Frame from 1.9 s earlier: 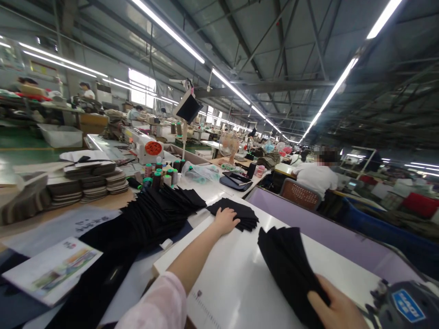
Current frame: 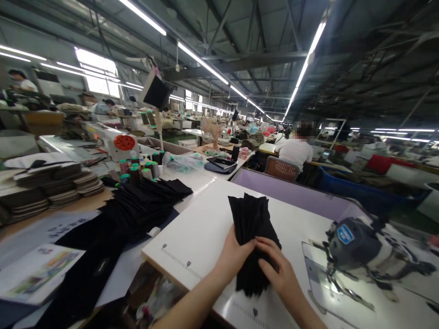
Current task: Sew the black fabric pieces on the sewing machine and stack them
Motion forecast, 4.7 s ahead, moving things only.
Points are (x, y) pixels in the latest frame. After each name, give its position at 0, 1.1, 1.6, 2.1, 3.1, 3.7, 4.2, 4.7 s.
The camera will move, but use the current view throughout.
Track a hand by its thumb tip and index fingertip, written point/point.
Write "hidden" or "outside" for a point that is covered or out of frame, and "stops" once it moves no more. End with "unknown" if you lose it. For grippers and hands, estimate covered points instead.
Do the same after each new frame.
stack of black fabric pieces: (252, 239) (300, 283) (303, 283) (305, 291) (310, 310) (308, 310) (316, 312) (311, 303)
left hand: (255, 241)/(249, 224) (285, 293)/(286, 259) (280, 291)/(281, 251) (283, 300)/(281, 259) (287, 311)/(285, 266) (287, 315)/(291, 268) (298, 320)/(295, 274) (292, 313)/(296, 267)
right hand: (260, 259)/(254, 243) (331, 308)/(315, 292) outside outside (348, 314)/(342, 296) (350, 319)/(339, 323) (358, 328)/(351, 320) (344, 316)/(338, 296)

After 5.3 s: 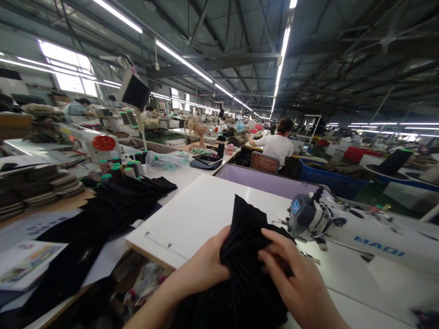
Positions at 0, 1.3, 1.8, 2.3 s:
left hand: (240, 268)/(248, 229) (241, 271)/(250, 235) (239, 272)/(252, 239) (237, 269)/(247, 238)
right hand: (266, 257)/(260, 237) (265, 260)/(258, 245) (264, 268)/(257, 271) (262, 278)/(257, 269)

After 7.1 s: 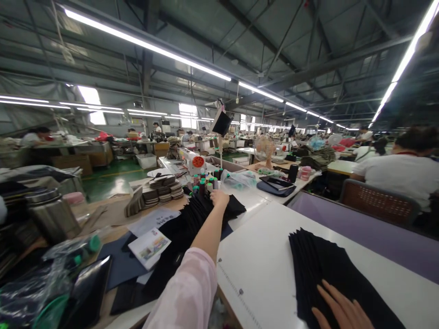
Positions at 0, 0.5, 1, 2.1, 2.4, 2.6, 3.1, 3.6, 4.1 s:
stack of black fabric pieces: (232, 207) (232, 207) (232, 207) (243, 201) (245, 201) (246, 201) (252, 210) (246, 299) (247, 314)
left hand: (228, 193)/(221, 190) (226, 191)/(219, 191) (228, 194)/(218, 190) (235, 199)/(226, 197) unknown

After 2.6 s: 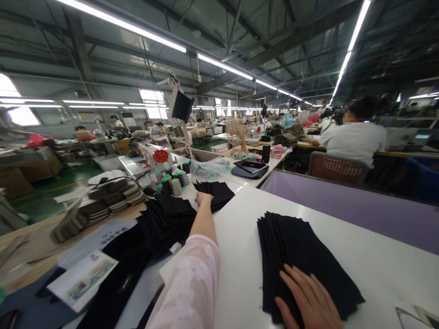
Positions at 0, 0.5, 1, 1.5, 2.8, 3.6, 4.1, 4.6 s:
stack of black fabric pieces: (216, 194) (214, 207) (205, 320) outside outside outside outside outside
left hand: (208, 192)/(203, 193) (202, 211)/(190, 203) outside/(168, 321) outside/(188, 309) outside/(190, 313) outside/(197, 326) outside/(201, 327) outside/(193, 308)
right hand: (280, 300)/(282, 275) (285, 316)/(283, 296) (195, 318)/(209, 292) (220, 278)/(224, 273) (223, 297)/(227, 303) (221, 302)/(222, 277) (221, 312)/(220, 293) outside

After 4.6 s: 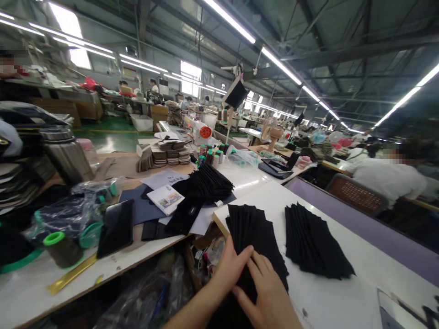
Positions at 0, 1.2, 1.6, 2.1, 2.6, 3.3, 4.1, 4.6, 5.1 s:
stack of black fabric pieces: (255, 245) (305, 277) (300, 273) (305, 286) (306, 298) (312, 312) (299, 280) (324, 268) (309, 237)
left hand: (249, 245)/(243, 232) (277, 274)/(289, 268) (273, 274)/(288, 266) (284, 278)/(296, 271) (279, 279)/(294, 273) (280, 285)/(302, 274) (281, 267)/(286, 260) (307, 259)/(292, 230) (227, 181)/(232, 179)
right hand: (244, 285)/(244, 256) (337, 296)/(338, 272) (345, 312)/(337, 304) (339, 301)/(330, 286) (350, 303)/(351, 281) (357, 318)/(348, 309) (349, 306)/(365, 282) (349, 262)/(337, 246) (320, 236)/(324, 228)

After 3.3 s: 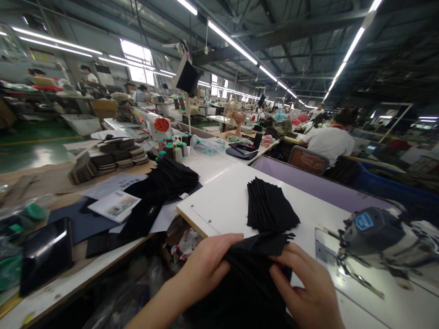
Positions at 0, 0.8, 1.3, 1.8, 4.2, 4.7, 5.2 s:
stack of black fabric pieces: (252, 270) (248, 246) (266, 230) (268, 207) (242, 183) stops
thick stack of black fabric pieces: (176, 175) (176, 175) (176, 175) (176, 180) (176, 185) (179, 183) (202, 157)
left hand: (228, 258)/(245, 242) (229, 242)/(234, 234) (245, 228)/(239, 207) (182, 175)/(188, 172) unknown
right hand: (276, 262)/(269, 258) (272, 255)/(282, 232) (280, 219)/(278, 209) (275, 203)/(279, 196) (170, 176)/(181, 168) (167, 188)/(174, 175) (200, 157)/(203, 153)

